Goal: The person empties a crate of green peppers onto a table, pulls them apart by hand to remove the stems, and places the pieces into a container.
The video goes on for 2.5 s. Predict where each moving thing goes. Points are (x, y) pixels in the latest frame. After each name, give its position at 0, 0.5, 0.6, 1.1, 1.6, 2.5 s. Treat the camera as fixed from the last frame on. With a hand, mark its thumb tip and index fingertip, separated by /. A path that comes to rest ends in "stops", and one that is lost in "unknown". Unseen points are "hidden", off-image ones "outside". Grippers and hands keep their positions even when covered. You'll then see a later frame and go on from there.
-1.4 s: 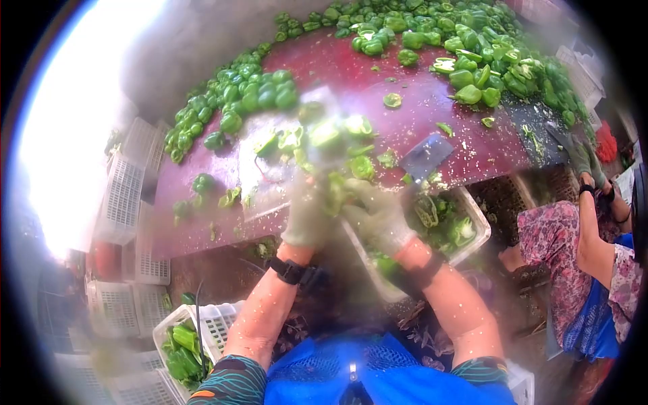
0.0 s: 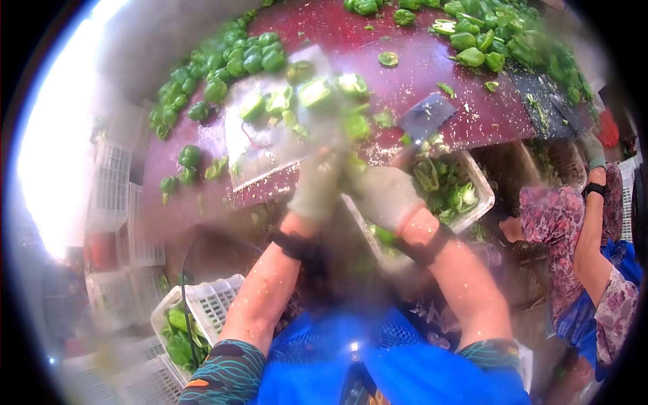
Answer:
left hand: (342, 147)/(348, 157) (332, 150)/(340, 160) (329, 148)/(340, 158) (339, 155)/(345, 160) (332, 155)/(340, 159) (339, 147)/(348, 150)
right hand: (359, 188)/(354, 181) (352, 186)/(348, 180) (352, 183)/(347, 175) (355, 191)/(350, 187) (357, 173)/(356, 167) (355, 191)/(352, 190)

